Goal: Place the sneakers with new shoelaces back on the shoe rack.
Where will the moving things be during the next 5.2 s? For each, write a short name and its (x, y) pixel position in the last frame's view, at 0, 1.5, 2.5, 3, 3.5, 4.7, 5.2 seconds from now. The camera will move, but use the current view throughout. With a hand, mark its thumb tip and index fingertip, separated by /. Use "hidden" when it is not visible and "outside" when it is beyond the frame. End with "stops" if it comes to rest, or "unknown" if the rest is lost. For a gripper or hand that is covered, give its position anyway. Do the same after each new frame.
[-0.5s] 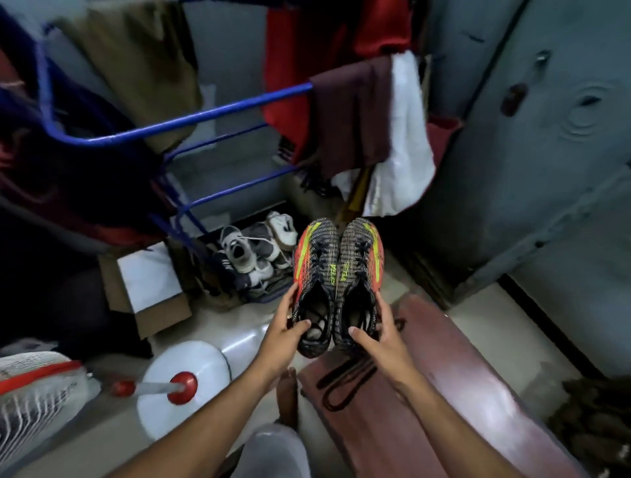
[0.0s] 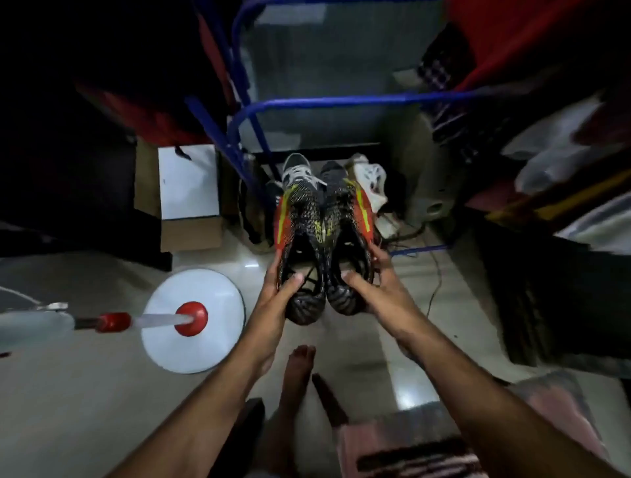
black and orange sneaker: (301, 246) (299, 180) (304, 186) stops
black and orange sneaker: (347, 242) (328, 184) (334, 187) stops
bunch of black shoelaces: (414, 458) (414, 458) (414, 458) (414, 458) (459, 440) outside hidden
left hand: (307, 273)/(289, 246) (320, 190)/(294, 175) (343, 218)/(324, 190) outside/(465, 429) outside/(426, 436) outside unknown
right hand: (342, 275)/(358, 238) (326, 179)/(335, 178) (341, 215)/(348, 199) outside/(518, 434) outside/(466, 437) outside outside

